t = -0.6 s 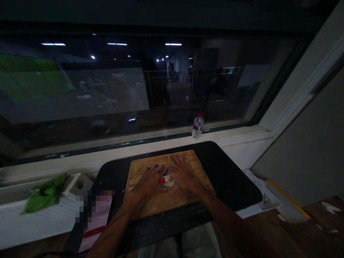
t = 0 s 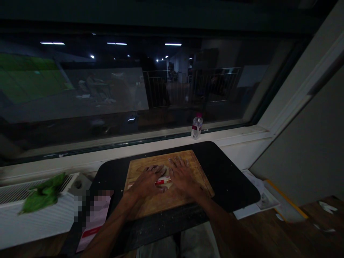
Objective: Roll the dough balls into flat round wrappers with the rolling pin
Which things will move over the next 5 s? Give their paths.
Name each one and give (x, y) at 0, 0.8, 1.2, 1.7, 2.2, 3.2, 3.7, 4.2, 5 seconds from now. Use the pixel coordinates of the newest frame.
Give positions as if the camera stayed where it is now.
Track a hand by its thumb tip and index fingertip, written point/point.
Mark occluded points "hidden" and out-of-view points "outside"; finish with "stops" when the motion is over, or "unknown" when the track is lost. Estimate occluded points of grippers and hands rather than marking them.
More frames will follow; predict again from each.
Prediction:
left hand: (164, 188)/(166, 170) (157, 173)/(159, 166) (157, 172)/(159, 163) (156, 160)/(156, 157) (160, 168)/(160, 168) (164, 173)/(167, 169) (153, 169)/(155, 164) (154, 165)/(156, 162) (160, 176)/(161, 170)
right hand: (171, 170)/(169, 160) (172, 179)/(174, 166) (172, 178)/(174, 166) (167, 160)/(166, 152) (172, 170)/(172, 160) (180, 176)/(178, 171) (179, 169)/(179, 161) (173, 154)/(172, 150) (177, 173)/(174, 162)

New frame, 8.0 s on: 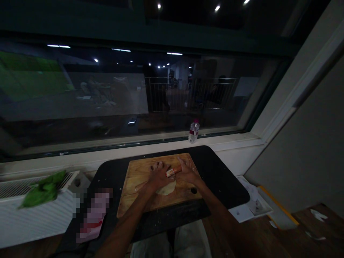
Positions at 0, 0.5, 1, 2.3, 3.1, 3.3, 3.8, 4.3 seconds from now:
wooden rolling pin with red and white label: (166, 175) (166, 175) (165, 176) (161, 179) (161, 180) (161, 179) (161, 180) (158, 180)
left hand: (174, 177)/(169, 166) (174, 179)/(170, 166) (174, 183)/(170, 167) (166, 195)/(168, 169) (167, 195)/(170, 170) (167, 195)/(170, 170) (167, 181)/(167, 168) (152, 172)/(154, 166)

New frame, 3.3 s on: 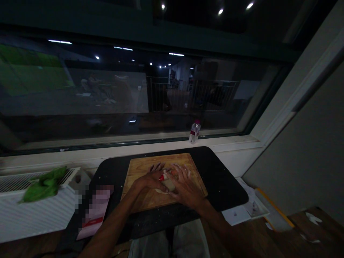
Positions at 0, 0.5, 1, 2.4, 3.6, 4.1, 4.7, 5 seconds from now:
wooden rolling pin with red and white label: (162, 178) (161, 178) (158, 179) (159, 177) (164, 187) (163, 177) (162, 177) (163, 181)
left hand: (167, 194)/(171, 169) (168, 180)/(168, 167) (153, 170)/(154, 164) (147, 170)/(147, 163) (149, 188)/(149, 176) (152, 168)/(151, 162) (153, 167)/(153, 161) (153, 177)/(154, 169)
right hand: (171, 190)/(165, 171) (171, 164)/(169, 157) (173, 170)/(173, 159) (172, 164)/(171, 157) (180, 184)/(179, 172) (176, 167)/(177, 160) (175, 165)/(175, 158) (177, 173)/(176, 166)

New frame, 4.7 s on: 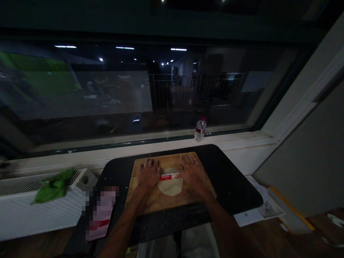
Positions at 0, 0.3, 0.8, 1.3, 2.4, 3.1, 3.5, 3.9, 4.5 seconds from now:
wooden rolling pin with red and white label: (168, 177) (169, 182) (170, 187) (169, 182) (170, 184) (169, 178) (168, 173) (168, 176) (170, 184)
left hand: (157, 168)/(158, 161) (158, 178)/(159, 170) (158, 188)/(162, 177) (159, 180)/(161, 171) (159, 184)/(160, 176) (160, 171)/(159, 165) (159, 163)/(157, 160) (159, 168)/(156, 160) (160, 185)/(159, 176)
right hand: (180, 165)/(181, 158) (183, 174)/(181, 166) (187, 184)/(184, 173) (183, 175)/(183, 166) (185, 179)/(183, 174) (181, 166)/(181, 162) (178, 159)/(180, 156) (179, 164)/(180, 158) (184, 180)/(183, 172)

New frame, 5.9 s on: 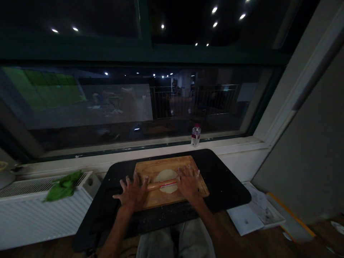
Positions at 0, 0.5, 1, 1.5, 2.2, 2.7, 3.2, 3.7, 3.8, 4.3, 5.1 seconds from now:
wooden rolling pin with red and white label: (165, 183) (166, 184) (166, 179) (166, 174) (167, 185) (168, 193) (168, 190) (167, 182) (167, 180) (166, 174) (166, 171)
right hand: (178, 175)/(178, 168) (179, 178)/(178, 172) (176, 169)/(175, 163) (174, 162)/(175, 157) (179, 178)/(178, 171) (183, 196)/(181, 184) (182, 189)/(179, 178) (178, 173)/(176, 168) (177, 170)/(176, 164) (174, 157)/(175, 155) (171, 153)/(172, 152)

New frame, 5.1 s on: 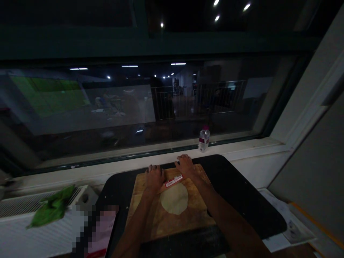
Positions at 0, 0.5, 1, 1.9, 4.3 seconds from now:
wooden rolling pin with red and white label: (171, 183) (175, 183) (180, 187) (183, 200) (176, 196)
left hand: (162, 169)/(160, 169) (169, 178)/(164, 174) (189, 199)/(177, 179) (181, 181)/(181, 172) (165, 179)/(167, 171)
right hand: (176, 161)/(177, 159) (171, 165)/(174, 158) (184, 171)/(183, 164) (187, 221)/(187, 202) (169, 192)/(169, 183)

